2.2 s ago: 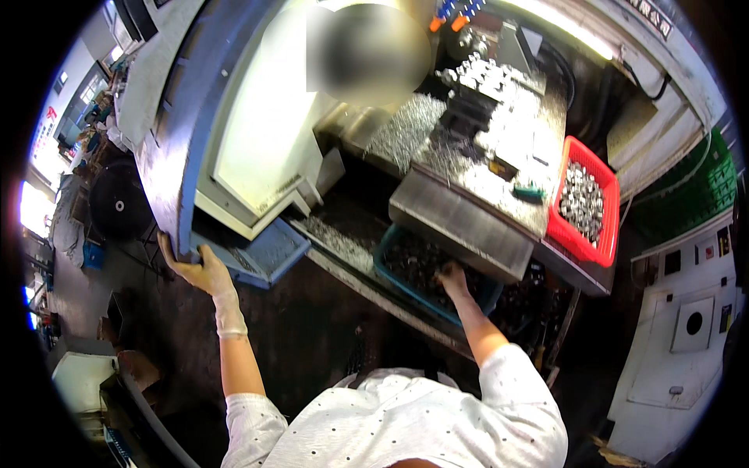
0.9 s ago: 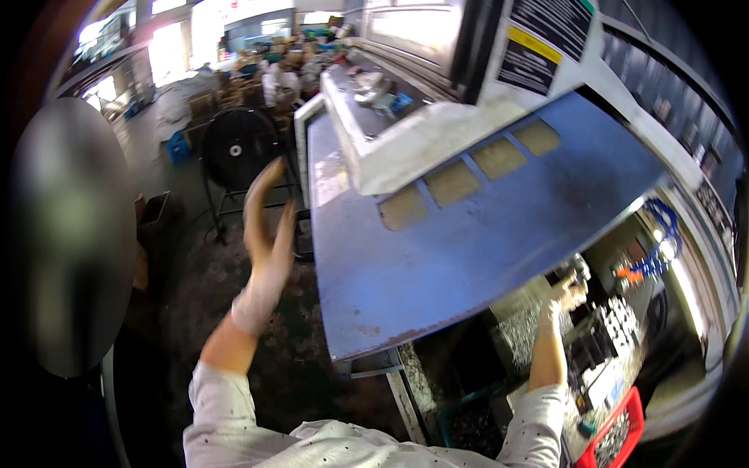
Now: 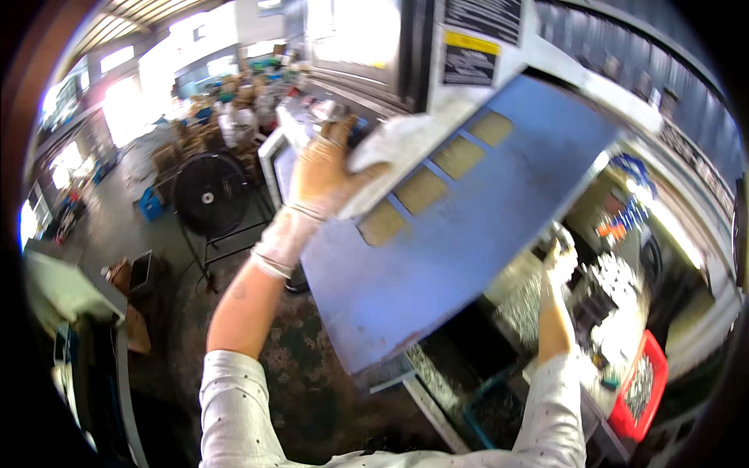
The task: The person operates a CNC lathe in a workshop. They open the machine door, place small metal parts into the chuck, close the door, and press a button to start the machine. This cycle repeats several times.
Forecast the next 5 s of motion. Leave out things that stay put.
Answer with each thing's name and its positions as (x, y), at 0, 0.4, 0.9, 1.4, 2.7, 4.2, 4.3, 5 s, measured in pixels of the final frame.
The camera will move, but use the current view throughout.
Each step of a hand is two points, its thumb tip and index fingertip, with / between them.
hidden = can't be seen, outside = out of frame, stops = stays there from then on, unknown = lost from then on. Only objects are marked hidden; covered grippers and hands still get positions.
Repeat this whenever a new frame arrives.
short metal fitting: (587, 263) (605, 281) hidden hidden hidden hidden hidden hidden
left hand: (382, 166)/(348, 118) (364, 267)/(338, 219) unknown
right hand: (554, 241)/(564, 249) (493, 444)/(501, 432) unknown

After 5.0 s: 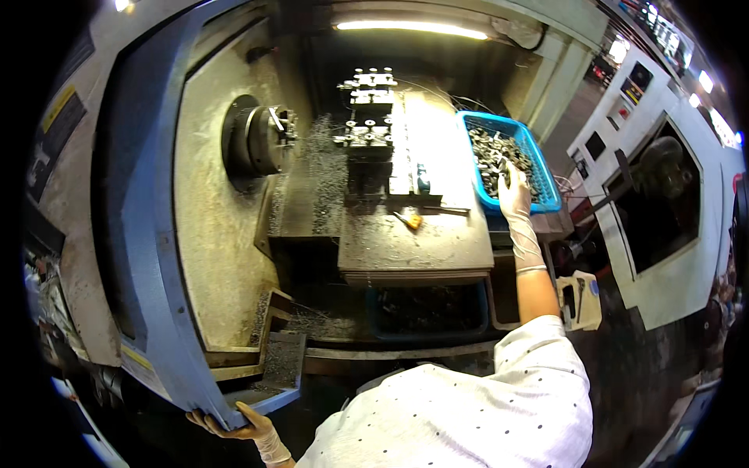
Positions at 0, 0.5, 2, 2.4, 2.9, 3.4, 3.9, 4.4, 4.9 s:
teal-handled hand tool: (423, 175) (423, 175) (423, 175) (423, 175) (423, 175) (423, 175) (433, 124) (344, 87) (351, 49)
left hand: (228, 404)/(200, 416) (215, 408)/(187, 422) (234, 410)/(208, 420) (236, 409)/(209, 420) (243, 408)/(215, 417) (234, 406)/(206, 416) (235, 409)/(208, 418) unknown
right hand: (502, 175)/(507, 163) (445, 317)/(448, 305) (294, 141)/(293, 149) (291, 146)/(297, 144) (281, 128)/(283, 126) (285, 170)/(283, 144) (432, 131)/(427, 115) (350, 83)/(350, 84) (350, 58)/(353, 47)

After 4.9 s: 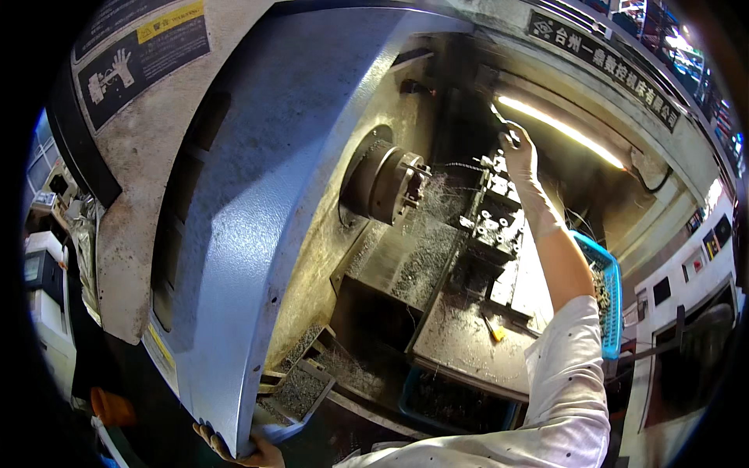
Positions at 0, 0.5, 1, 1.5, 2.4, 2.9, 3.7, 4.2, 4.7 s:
teal-handled hand tool: (506, 126) (509, 205) (504, 284) hidden hidden hidden hidden hidden hidden
left hand: (237, 435)/(205, 436) (141, 371)/(99, 357) (126, 287)/(82, 254) outside unknown
right hand: (501, 136)/(507, 124) (482, 302)/(493, 276) (284, 434)/(283, 417) (310, 425)/(313, 412) unknown

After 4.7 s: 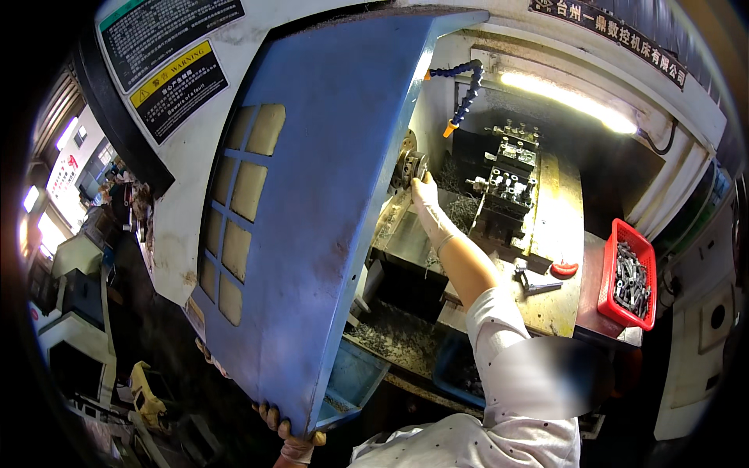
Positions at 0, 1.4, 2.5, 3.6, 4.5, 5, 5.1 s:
long machined metal lever: (421, 168) (431, 195) hidden hidden hidden hidden hidden
air blow gun with hose: hidden hidden hidden (590, 401) (447, 227) (414, 224) (431, 228)
right hand: (411, 177)/(411, 169) (423, 202)/(421, 198) (583, 313)/(586, 321) (580, 397)/(584, 389) (432, 215)/(431, 216) (406, 209)/(402, 216) (424, 213)/(420, 220)

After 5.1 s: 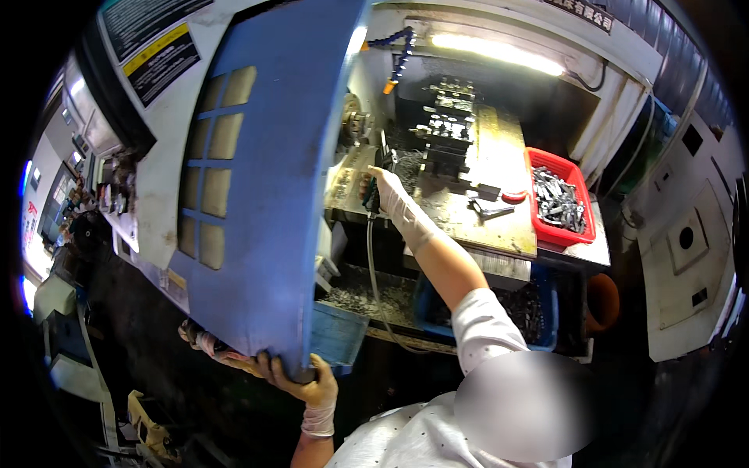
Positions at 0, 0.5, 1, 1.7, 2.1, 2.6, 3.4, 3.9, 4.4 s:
air blow gun with hose: (376, 181) (570, 325) hidden hidden hidden hidden hidden hidden hidden
long metal lever blank: hidden hidden (482, 311) (380, 156) (355, 141) (355, 134) hidden hidden hidden
left hand: (307, 359)/(272, 359) (273, 356)/(236, 364) (268, 362)/(230, 366) (290, 366)/(252, 375) (294, 379)/(260, 385) (301, 381)/(268, 385) (312, 392)/(268, 385) (117, 266)/(97, 253) (103, 220)/(99, 194)
right hand: (367, 169)/(364, 175) (566, 316)/(572, 315) (483, 324)/(480, 314) (381, 156)/(374, 167) (361, 145)/(353, 150) (356, 144)/(349, 157) (353, 151)/(363, 131) (374, 132)/(381, 119) (373, 139)/(380, 128)

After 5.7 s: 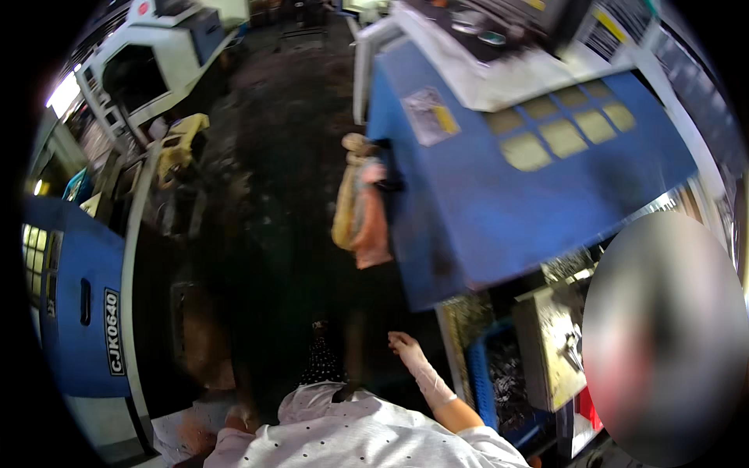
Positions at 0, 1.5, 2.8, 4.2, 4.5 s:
left hand: (254, 394)/(249, 396) (223, 146)/(221, 154) (329, 7)/(327, 1) (331, 2)/outside (333, 1)/outside
right hand: (391, 334)/(392, 327) (334, 99)/(336, 101) (421, 14)/(421, 17) (403, 80)/(404, 82) (384, 83)/(386, 85)

